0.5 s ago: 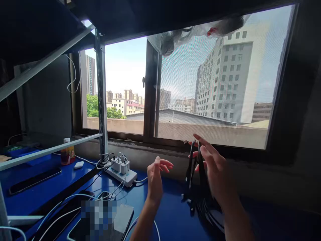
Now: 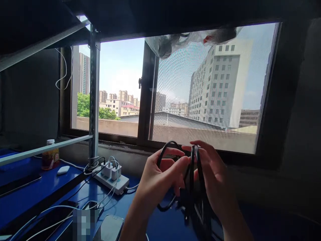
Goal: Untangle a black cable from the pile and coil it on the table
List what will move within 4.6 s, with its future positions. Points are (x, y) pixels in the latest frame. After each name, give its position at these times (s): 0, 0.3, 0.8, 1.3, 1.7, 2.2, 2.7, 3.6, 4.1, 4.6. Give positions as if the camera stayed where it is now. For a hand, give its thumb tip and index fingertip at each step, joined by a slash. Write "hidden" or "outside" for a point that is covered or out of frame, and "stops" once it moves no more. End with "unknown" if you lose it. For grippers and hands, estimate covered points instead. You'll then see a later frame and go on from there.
black cable: (193, 177) (198, 170) (173, 168) (182, 176) (179, 165) (171, 150) (186, 166) (174, 168) (174, 169) (186, 170)
left hand: (191, 155)/(187, 158) (141, 133)/(147, 143) (138, 136)/(145, 149) (182, 169)/(163, 144) (164, 140)/(159, 135) (124, 134)/(127, 133) (118, 136)/(131, 156) (153, 138)/(154, 162) (159, 138)/(157, 155) (168, 156)/(163, 164)
right hand: (195, 149)/(186, 143) (222, 144)/(205, 145) (198, 144)/(195, 142) (180, 162)/(195, 131) (196, 141)/(203, 131) (214, 143)/(209, 147) (241, 138)/(237, 139) (177, 150)/(183, 139) (163, 171)/(177, 141) (186, 149)/(200, 135)

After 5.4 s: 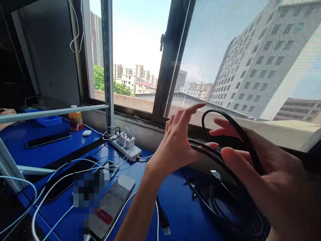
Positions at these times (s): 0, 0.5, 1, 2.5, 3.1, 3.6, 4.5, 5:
black cable: (221, 157) (202, 160) (213, 144) (254, 141) (240, 133) (198, 131) (202, 149) (202, 146)
left hand: (215, 144)/(208, 109) (197, 122)/(194, 116) (183, 116)/(178, 137) (215, 144)/(216, 166) (207, 129)/(213, 137) (178, 115)/(180, 120) (202, 126)/(194, 126) (204, 115)/(198, 125)
right hand: (213, 142)/(211, 125) (203, 139)/(200, 133) (217, 125)/(226, 118) outside/(307, 117) (309, 117)/(283, 118) (219, 119)/(224, 110) (220, 123)/(214, 125) (225, 122)/(227, 118)

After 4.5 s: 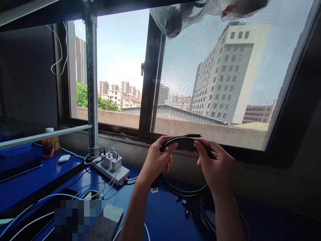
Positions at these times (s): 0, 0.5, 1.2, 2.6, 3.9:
black cable: (185, 164) (183, 162) (176, 156) (168, 164) (161, 196)
left hand: (180, 143)/(176, 142) (179, 135)/(179, 141) (168, 133)/(164, 142) (162, 156)/(157, 162) (148, 173)/(148, 170)
right hand: (194, 139)/(192, 140) (197, 138)/(200, 133) (186, 144)/(191, 155) (176, 140)/(179, 141) (166, 180)/(169, 179)

